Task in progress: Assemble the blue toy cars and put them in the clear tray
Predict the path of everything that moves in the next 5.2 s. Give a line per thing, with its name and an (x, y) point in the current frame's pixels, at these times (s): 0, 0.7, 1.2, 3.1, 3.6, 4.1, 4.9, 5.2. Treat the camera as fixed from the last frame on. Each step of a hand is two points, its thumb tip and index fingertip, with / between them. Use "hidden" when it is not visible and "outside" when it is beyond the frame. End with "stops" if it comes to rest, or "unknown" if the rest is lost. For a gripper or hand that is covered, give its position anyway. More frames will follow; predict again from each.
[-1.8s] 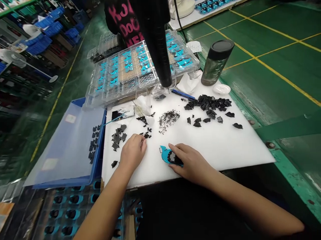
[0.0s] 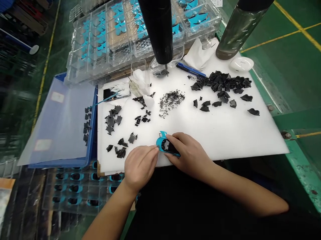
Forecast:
blue toy car body: (168, 146) (168, 147) (167, 155) (191, 139) stops
black electric screwdriver: (158, 28) (158, 28) (158, 28) hidden (80, 97) (107, 80) (112, 82) (122, 87)
left hand: (154, 153)/(158, 149) (159, 153)/(160, 138) (159, 161)/(156, 137) unknown
right hand: (166, 151)/(166, 136) (167, 153)/(166, 137) (167, 167)/(162, 154) (194, 125)/(181, 129) (192, 128)/(185, 129) stops

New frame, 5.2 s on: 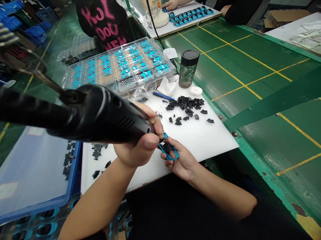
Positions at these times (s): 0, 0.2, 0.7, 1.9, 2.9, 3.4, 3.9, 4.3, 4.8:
blue toy car body: (168, 147) (168, 147) (163, 153) (157, 167) (153, 179) (152, 177) (148, 177) (145, 171) (145, 171)
black electric screwdriver: (110, 117) (113, 115) (83, 30) (132, 44) stops
left hand: (152, 137)/(154, 113) (147, 140)/(151, 108) (120, 49)/(97, 32) (147, 163)/(148, 153) (143, 174)/(146, 168) (141, 173)/(144, 161) (136, 175)/(141, 169) (135, 172)/(137, 167) (136, 170)/(137, 166)
right hand: (167, 137)/(163, 140) (167, 137)/(162, 140) (163, 159)/(160, 145) (156, 164)/(154, 162) (150, 172)/(150, 169) (148, 172)/(148, 169) (143, 168)/(143, 172) (142, 168)/(145, 175) (146, 170)/(147, 175)

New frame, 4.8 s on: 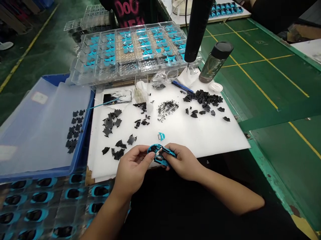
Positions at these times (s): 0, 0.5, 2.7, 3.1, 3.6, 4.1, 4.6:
blue toy car body: (160, 155) (162, 153) (69, 207) (70, 207) hidden hidden hidden
blue toy car body: hidden hidden (64, 226) (64, 225) (43, 227) (172, 169) (188, 139)
left hand: (154, 151)/(153, 149) (149, 150)/(151, 148) (58, 202)/(60, 202) (66, 217)/(64, 218) (45, 235)/outside (152, 177)/(158, 169) (129, 139)/(126, 140)
right hand: (162, 154)/(162, 159) (169, 154)/(160, 152) unknown

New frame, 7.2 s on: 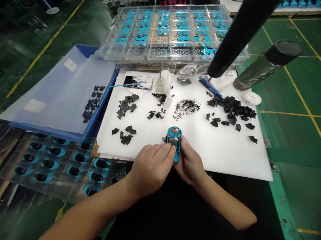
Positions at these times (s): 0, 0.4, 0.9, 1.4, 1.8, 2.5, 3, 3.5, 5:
blue toy car body: (174, 143) (174, 142) (173, 142) (173, 142) (172, 143) (167, 156) (166, 158) (165, 160) (167, 162)
flat black plastic insert: (173, 142) (172, 142) (172, 142) (173, 143) (172, 144) (169, 156) (167, 158) (167, 159) (169, 162)
left hand: (170, 155)/(175, 148) (173, 153)/(176, 148) (171, 154)/(174, 154) (172, 153)/(175, 150) (168, 163)/(176, 150) (157, 155)/(161, 137) (157, 157)/(159, 139) (155, 157)/(157, 139) (163, 169)/(162, 144)
right hand: (182, 138)/(173, 130) (181, 139)/(172, 130) (180, 139)/(172, 130) (180, 140)/(171, 130) (180, 139)/(170, 135) (171, 161)/(161, 156) (168, 163)/(160, 163) (168, 164)/(161, 163) (168, 165)/(165, 169)

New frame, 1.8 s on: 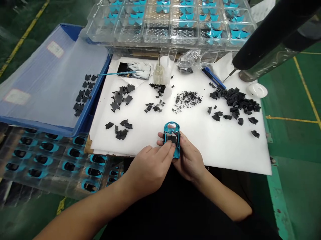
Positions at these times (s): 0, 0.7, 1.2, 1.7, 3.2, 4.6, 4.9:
blue toy car body: (172, 139) (166, 153) (165, 155) (164, 156) (166, 159) (161, 164) (162, 162)
flat black plastic insert: (172, 139) (168, 153) (166, 155) (165, 155) (168, 159) (163, 164) (164, 163)
left hand: (167, 159)/(176, 146) (156, 151)/(160, 133) (155, 154)/(157, 135) (153, 154)/(155, 135) (162, 168)/(160, 140) (150, 178)/(152, 144) (150, 174)/(151, 142)
right hand: (180, 135)/(169, 130) (171, 158)/(160, 153) (168, 161)/(159, 160) (167, 161)/(159, 160) (168, 162)/(164, 166) (165, 167)/(158, 171) (166, 167)/(159, 169)

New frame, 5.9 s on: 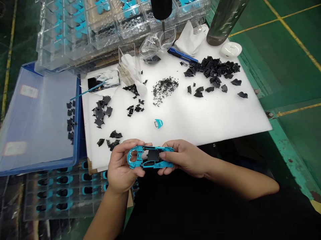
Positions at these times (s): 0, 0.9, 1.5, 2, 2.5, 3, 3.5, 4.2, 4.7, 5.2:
blue toy car body: (150, 157) (153, 159) (155, 158) (156, 157) (156, 156) (156, 157) (156, 159) (157, 161) (156, 162) (157, 156)
flat black plastic insert: (153, 155) (154, 157) (157, 155) (157, 155) (158, 154) (158, 157) (158, 160) (159, 161) (159, 157) (159, 154)
left hand: (143, 173)/(134, 146) (151, 176)/(140, 151) (152, 179)/(141, 148) (152, 177)/(141, 147) (148, 170)/(141, 147) (137, 169)/(140, 141) (150, 178)/(144, 143) (151, 183)/(145, 145) (145, 185)/(136, 152) (148, 174)/(142, 141)
right hand: (156, 154)/(159, 158) (157, 157)/(161, 160) (159, 154)/(161, 158) (160, 153)/(162, 158) (164, 153)/(163, 158) (165, 155)/(169, 163) (165, 156)/(165, 163) (166, 156)/(170, 163) (167, 162)/(167, 163) (161, 159)/(167, 161)

